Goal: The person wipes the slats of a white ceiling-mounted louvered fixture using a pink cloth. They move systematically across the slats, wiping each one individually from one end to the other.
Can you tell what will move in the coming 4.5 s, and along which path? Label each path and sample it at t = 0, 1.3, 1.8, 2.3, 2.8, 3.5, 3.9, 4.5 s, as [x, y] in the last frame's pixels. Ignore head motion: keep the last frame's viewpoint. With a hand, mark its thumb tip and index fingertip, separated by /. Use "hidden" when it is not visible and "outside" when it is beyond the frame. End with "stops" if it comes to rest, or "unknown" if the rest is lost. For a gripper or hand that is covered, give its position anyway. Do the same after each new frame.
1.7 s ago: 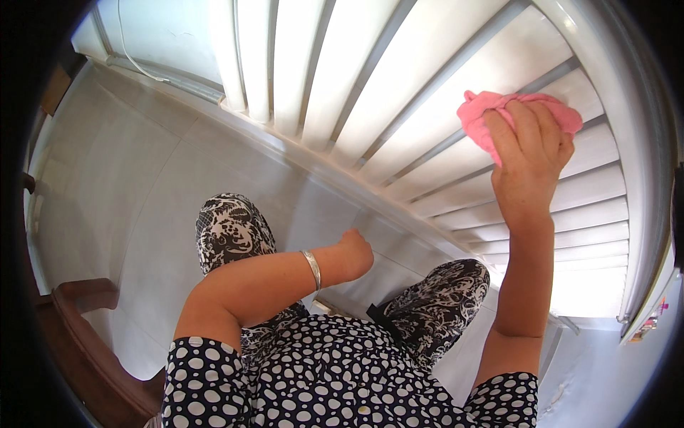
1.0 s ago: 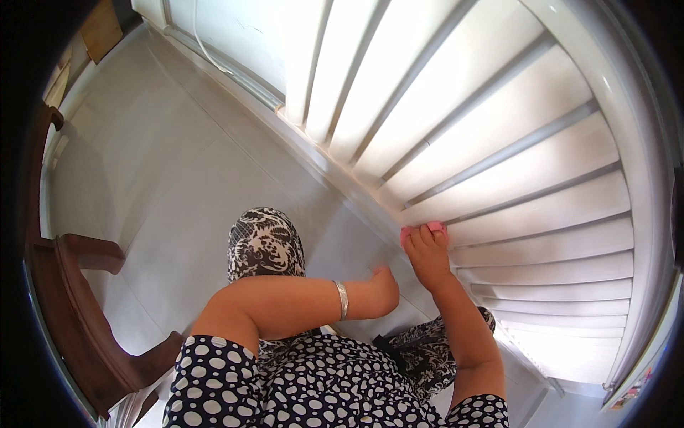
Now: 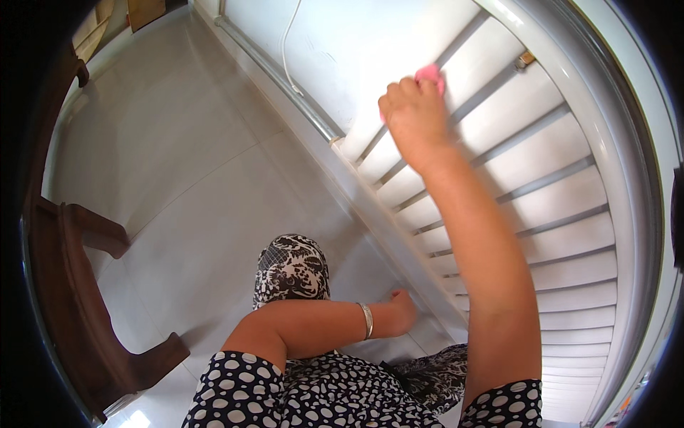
pink cloth: [419, 86] [526, 77] [420, 129] [376, 179] [532, 129] [414, 181] [391, 200] [549, 176]
left hand: [390, 324]/[393, 319] [389, 327]/[393, 322] [386, 328]/[392, 322] [407, 317]/[411, 312] [390, 320]/[393, 314] [383, 326]/[387, 320] [397, 315]/[400, 309] [386, 317]/[390, 311]
right hand: [396, 112]/[392, 109] [529, 92]/[514, 72] [399, 155]/[397, 152] [362, 203]/[361, 202] [528, 147]/[520, 127] [400, 207]/[394, 196] [376, 223]/[372, 219] [545, 192]/[539, 169]

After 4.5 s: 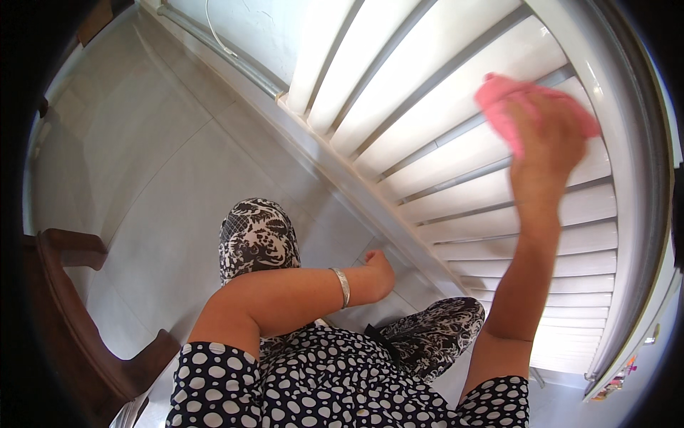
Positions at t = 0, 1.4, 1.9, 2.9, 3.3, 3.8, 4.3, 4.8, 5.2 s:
pink cloth: [526, 111] [545, 36] [388, 124] [522, 59] [399, 139] [378, 171] [546, 84] [419, 146] [376, 180]
right hand: [524, 130]/[513, 104] [558, 54]/[544, 15] [378, 148]/[369, 136] [524, 76]/[508, 49] [395, 165]/[381, 152] [368, 199]/[365, 195] [544, 105]/[531, 82] [413, 169]/[405, 161] [365, 202]/[359, 193]

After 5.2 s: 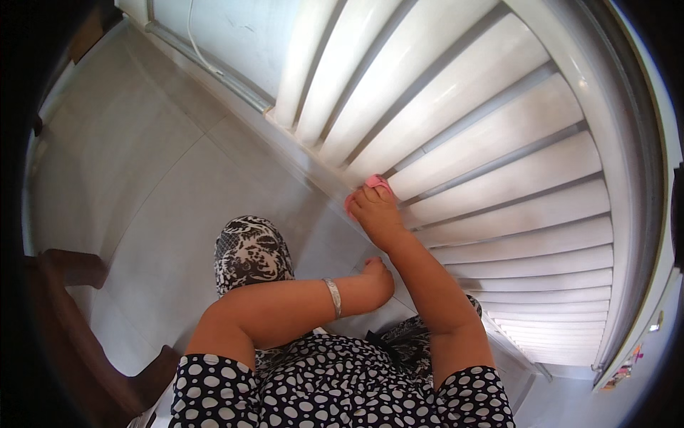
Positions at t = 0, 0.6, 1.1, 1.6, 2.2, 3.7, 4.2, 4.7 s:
pink cloth: [370, 190] [567, 138] [428, 194] [393, 212] [582, 193] [612, 226] [466, 242] [413, 272]
left hand: [373, 292]/[374, 288] [364, 291]/[364, 290] [362, 295]/[361, 294] [369, 288]/[366, 287] [358, 289]/[357, 287] [358, 290]/[360, 285] [350, 297]/[356, 287] [377, 266]/[380, 259]
right hand: [359, 213]/[353, 204] [571, 156]/[568, 125] [421, 216]/[415, 205] [384, 229]/[378, 221] [576, 210]/[578, 186] [605, 237]/[614, 220] [457, 258]/[456, 252] [407, 287]/[405, 278]

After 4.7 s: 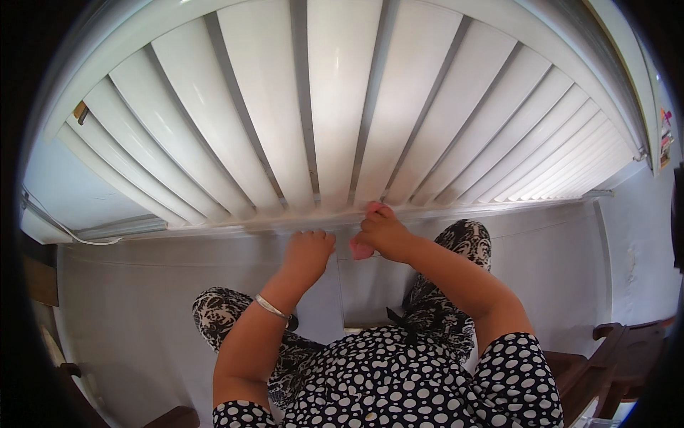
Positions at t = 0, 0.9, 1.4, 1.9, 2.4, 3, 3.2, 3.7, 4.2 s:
pink cloth: [366, 229] [360, 227] [343, 246] outside [377, 109] [352, 218] [356, 226] [430, 6] [369, 130]
left hand: [329, 252]/[327, 244] [358, 244]/[362, 231] [358, 263]/[356, 250] outside [352, 119]/[387, 89] [356, 232]/[360, 216] [357, 239]/[363, 223] [389, 21]/outside [363, 154]/[384, 123]
right hand: [373, 245]/[363, 240] [365, 223]/[360, 213] [346, 241]/[348, 229] [377, 205]/[355, 223] [331, 300]/[335, 293] [329, 331]/[334, 318] [331, 328]/[338, 314] [343, 320]/[348, 302] [350, 327]/[353, 312]

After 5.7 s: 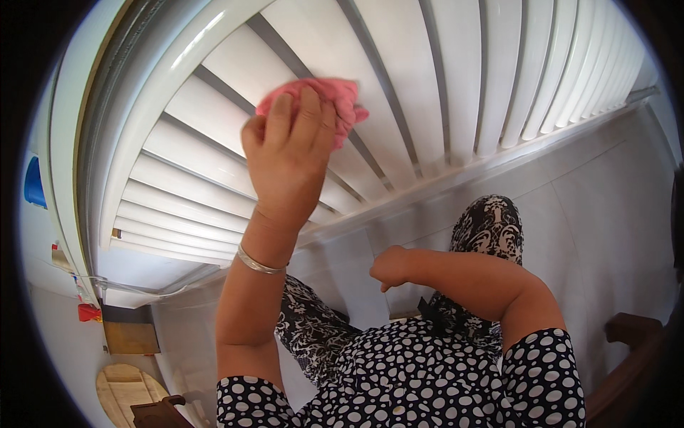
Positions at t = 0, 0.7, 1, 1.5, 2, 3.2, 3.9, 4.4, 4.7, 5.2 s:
pink cloth: [315, 110] [382, 197] [336, 130] [291, 85] [368, 184] [323, 144] [374, 212] [252, 81] [313, 141] [371, 202]
left hand: [314, 130]/[326, 103] [390, 213]/[393, 199] [338, 149]/[347, 126] [302, 99]/[311, 73] [385, 198]/[383, 186] [325, 161]/[331, 136] [378, 219]/[382, 205] [241, 111]/[233, 70] [303, 158]/[303, 129] [371, 213]/[372, 197]
right hand: [384, 292]/[385, 278] [388, 299]/[391, 287] [390, 290]/[392, 280] [393, 287]/[397, 279] [395, 289]/[394, 283] [400, 274]/[394, 275] [394, 279]/[393, 273] [398, 272]/[395, 272] [400, 277]/[393, 277] [396, 282]/[394, 277]

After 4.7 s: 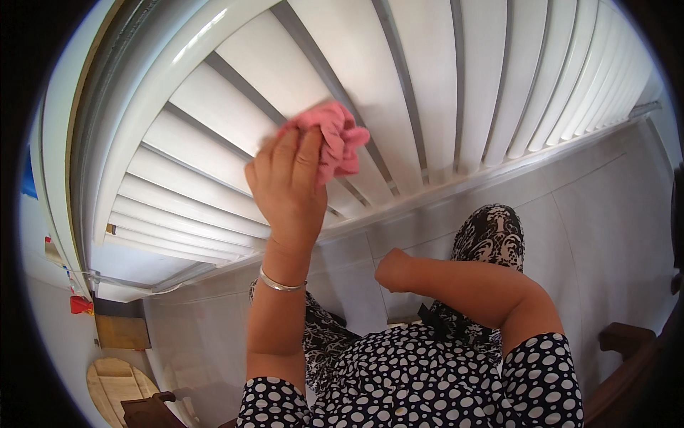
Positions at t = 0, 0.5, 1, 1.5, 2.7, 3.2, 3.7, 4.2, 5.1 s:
pink cloth: [323, 141] [375, 206] [390, 181] [343, 104] [365, 37] [387, 118] [402, 194] [425, 127] [403, 161]
left hand: [311, 159]/[313, 129] [374, 217]/[376, 200] [380, 195]/[387, 170] [338, 123]/[350, 96] [342, 63]/[365, 13] [381, 133]/[396, 106] [407, 206]/[414, 191] [418, 149]/[435, 117] [411, 172]/[413, 165]

